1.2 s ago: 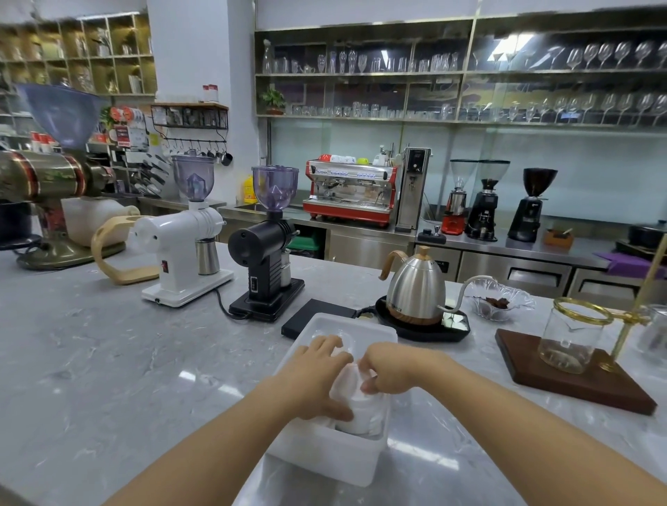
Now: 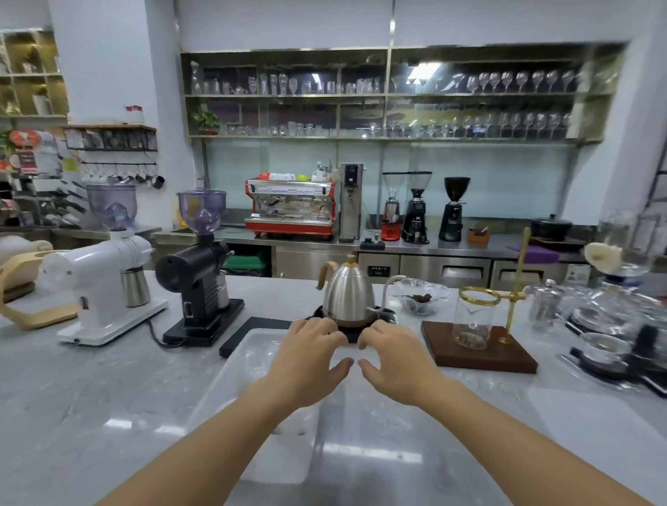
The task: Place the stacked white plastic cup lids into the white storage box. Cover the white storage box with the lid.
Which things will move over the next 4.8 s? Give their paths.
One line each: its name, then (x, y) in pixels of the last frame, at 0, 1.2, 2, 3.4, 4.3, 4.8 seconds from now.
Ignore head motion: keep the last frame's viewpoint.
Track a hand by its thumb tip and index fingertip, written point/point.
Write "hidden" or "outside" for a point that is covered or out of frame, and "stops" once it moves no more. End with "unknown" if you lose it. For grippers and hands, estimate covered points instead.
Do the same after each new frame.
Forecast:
white storage box: (263, 407) (263, 407) (263, 407) (263, 407) (263, 407) (256, 454)
white rectangular box lid: (596, 433) (643, 459) (641, 439) (310, 338) (252, 383) (258, 386)
left hand: (355, 353)/(349, 337) outside/(597, 456) outside/(586, 423) (311, 385)/(298, 329) (231, 447)/(248, 379) (234, 454)/(254, 380)
right hand: (357, 357)/(357, 345) (663, 497)/outside outside (335, 376)/(346, 339) (298, 428)/(294, 407) (295, 446)/(298, 413)

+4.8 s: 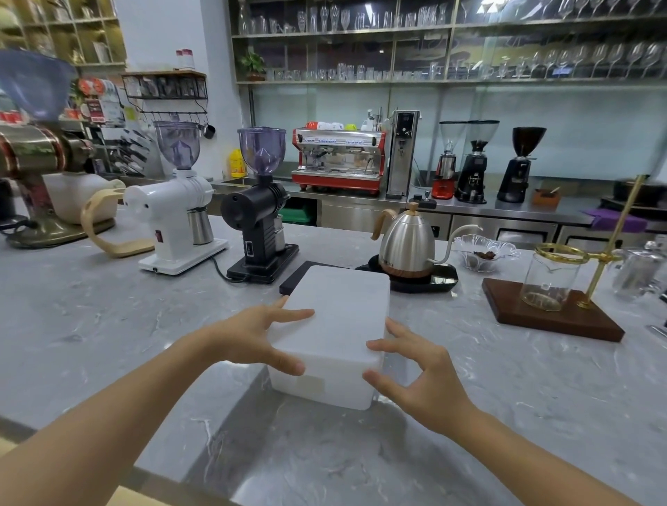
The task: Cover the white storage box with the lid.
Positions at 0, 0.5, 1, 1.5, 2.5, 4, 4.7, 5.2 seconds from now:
white storage box: (325, 378) (368, 386) (463, 393) (462, 399) (465, 405) stops
white rectangular box lid: (336, 312) (378, 319) (473, 321) (470, 324) (462, 333) (464, 339) (460, 332) (466, 338)
left hand: (304, 375)/(319, 313) (357, 383)/(360, 311) (455, 333)/(433, 305) (428, 344)/(438, 320) (475, 309)/(446, 292) (467, 297)/(443, 275) (463, 310)/(449, 292) (481, 350)/(458, 317)
right hand: (366, 374)/(367, 346) (413, 387)/(420, 352) (522, 360)/(518, 357) (511, 358)/(520, 320) (476, 312)/(490, 293) (492, 300)/(494, 294) (482, 320)/(483, 299) (487, 346)/(487, 315)

